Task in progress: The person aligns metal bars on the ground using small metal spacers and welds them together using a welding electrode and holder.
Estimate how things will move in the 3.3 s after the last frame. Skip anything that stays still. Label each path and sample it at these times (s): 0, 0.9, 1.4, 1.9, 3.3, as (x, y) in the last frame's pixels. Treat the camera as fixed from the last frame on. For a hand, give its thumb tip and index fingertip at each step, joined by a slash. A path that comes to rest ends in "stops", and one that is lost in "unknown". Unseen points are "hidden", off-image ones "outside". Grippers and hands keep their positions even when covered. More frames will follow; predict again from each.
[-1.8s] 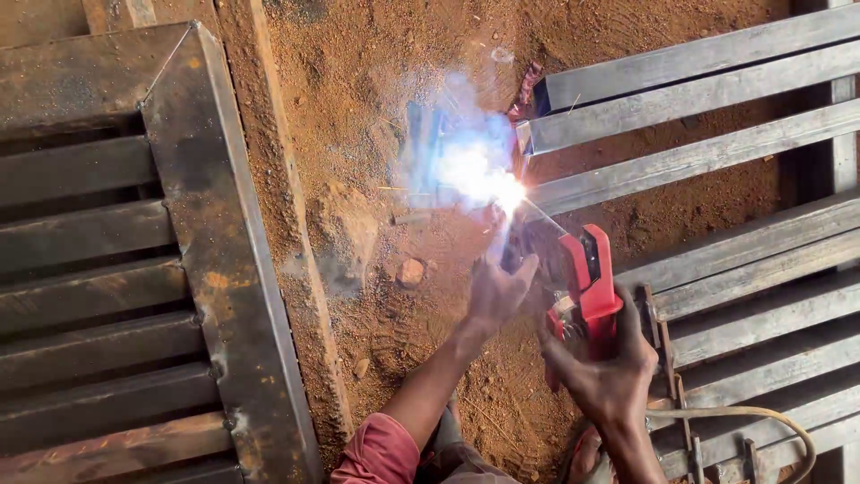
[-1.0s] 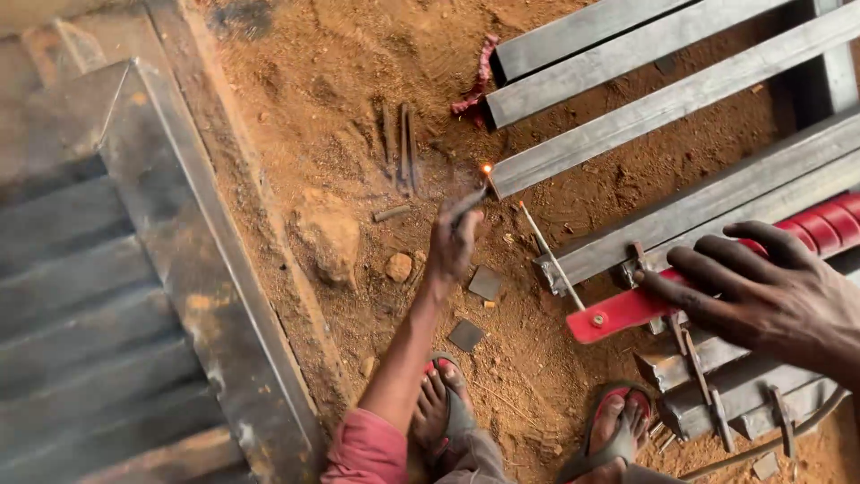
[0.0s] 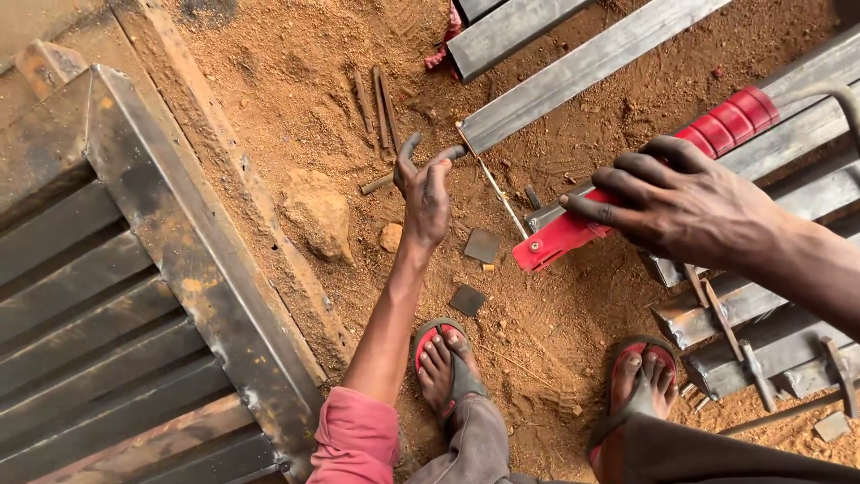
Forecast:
red electrode holder: (638, 186) (621, 185) (641, 200) (642, 204) (631, 207)
left hand: (441, 164)/(461, 156) (439, 160)/(454, 154) (386, 166)/(384, 165) (367, 195)/(354, 191) (372, 197)/(359, 192)
right hand: (624, 233)/(559, 197) (621, 240)/(547, 197) (632, 255)/(572, 217) (624, 264)/(565, 203) (612, 265)/(557, 207)

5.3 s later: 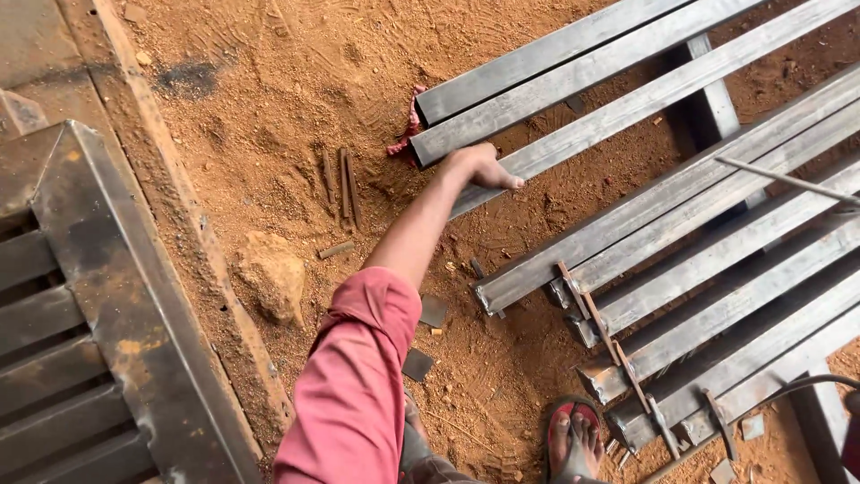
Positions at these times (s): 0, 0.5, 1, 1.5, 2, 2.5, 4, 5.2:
red electrode holder: hidden hidden (528, 255) (507, 260) (501, 259) (498, 262) (492, 261) (573, 241)
square steel tube: (652, 102) (595, 121) (563, 140) stops
short rusty metal rod: (344, 184) (344, 184) (342, 185) (350, 191) (301, 212) (292, 205) (304, 203) (434, 211)
left hand: (523, 192)/(494, 181) (487, 185)/(485, 152) (358, 214)/(354, 215) (361, 213)/(360, 225) (321, 237)/(322, 230) (320, 238)/(311, 224) (326, 244)/(321, 227) (449, 255)/(439, 249)

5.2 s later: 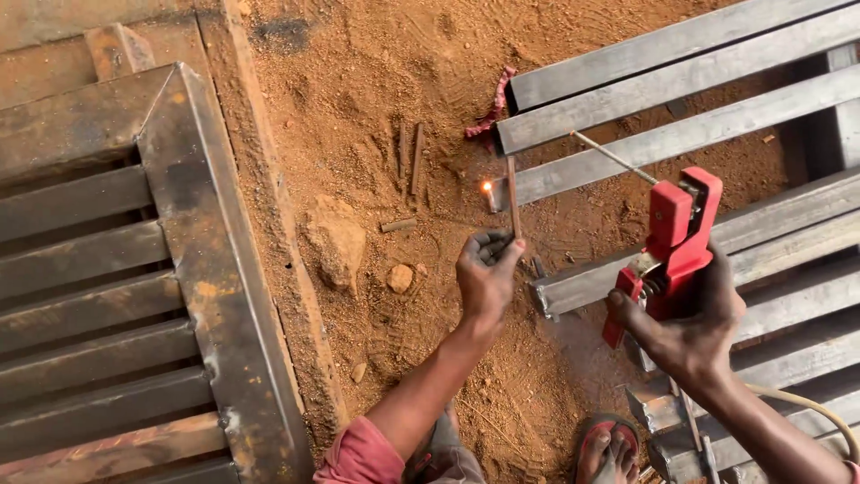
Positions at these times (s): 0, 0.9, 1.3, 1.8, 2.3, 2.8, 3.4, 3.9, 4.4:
red electrode holder: (669, 255) (629, 276) (618, 273) (615, 268) (612, 272) (610, 276) (611, 281) (616, 282) (623, 284)
right hand: (619, 295)/(682, 237) (609, 286)/(623, 266) (597, 282)/(615, 254) (596, 280)/(612, 252) (595, 281)/(606, 257) (598, 281)/(603, 260) (605, 276)/(600, 268) (611, 275)/(604, 269) (621, 274)/(608, 269)

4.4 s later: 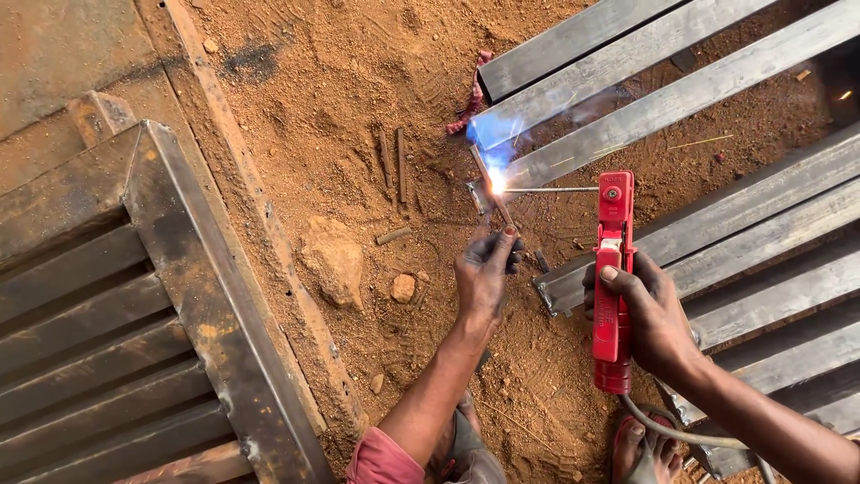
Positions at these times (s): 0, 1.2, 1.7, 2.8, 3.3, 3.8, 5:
red electrode holder: (614, 280) (615, 288) (523, 320) (522, 316) (526, 320) (524, 323) (515, 275)
left hand: (512, 238)/(513, 237) (407, 251)/(412, 249) (351, 250)/(360, 250) (342, 243)/(353, 241) (337, 246)/(349, 244) (338, 247)/(350, 245) (331, 250)/(350, 249)
right hand: (608, 271)/(598, 264) (612, 280)/(603, 270) (506, 348)/(510, 276) (506, 346)/(508, 274) (509, 346)/(507, 278) (510, 347)/(504, 277) (498, 332)/(525, 260)

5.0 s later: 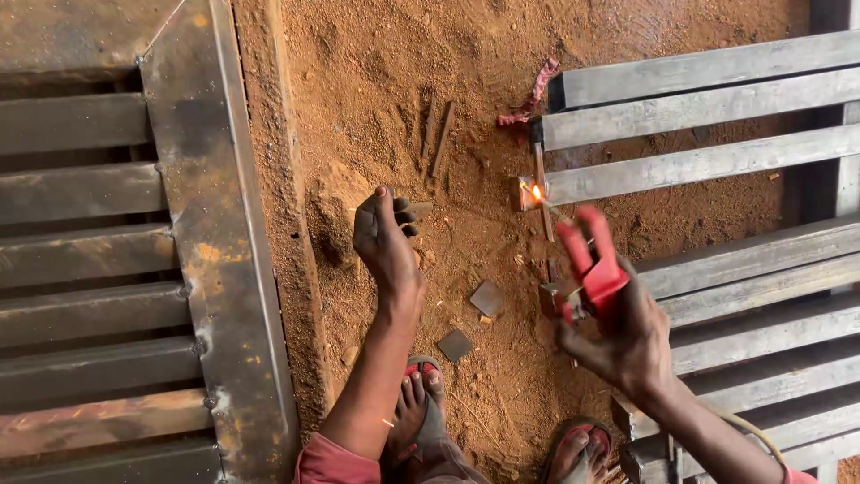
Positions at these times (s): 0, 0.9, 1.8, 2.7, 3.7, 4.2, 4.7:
red electrode holder: (594, 272) (584, 268) (586, 268) (589, 268) (655, 276) (583, 262) (580, 263)
right hand: (560, 321)/(608, 260) (552, 306)/(590, 268) (555, 308)/(592, 266) (556, 308)/(592, 268) (613, 304)/(646, 278) (556, 300)/(589, 255) (554, 302)/(589, 243)

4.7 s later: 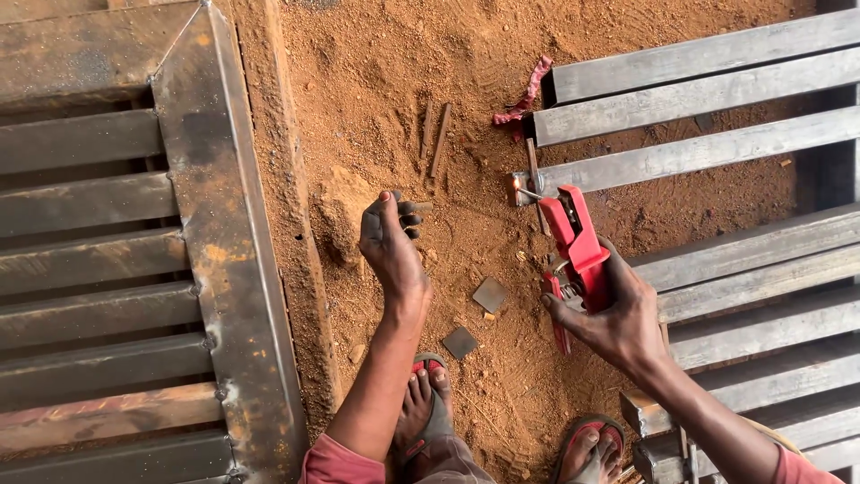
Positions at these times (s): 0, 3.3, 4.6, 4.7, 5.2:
square steel tube: (685, 156) (731, 156) (683, 153) stops
short rusty metal rod: (537, 187) (542, 205) hidden hidden hidden
left hand: (388, 199)/(401, 197) (644, 189)/(665, 140) (444, 216)/(431, 204) stops

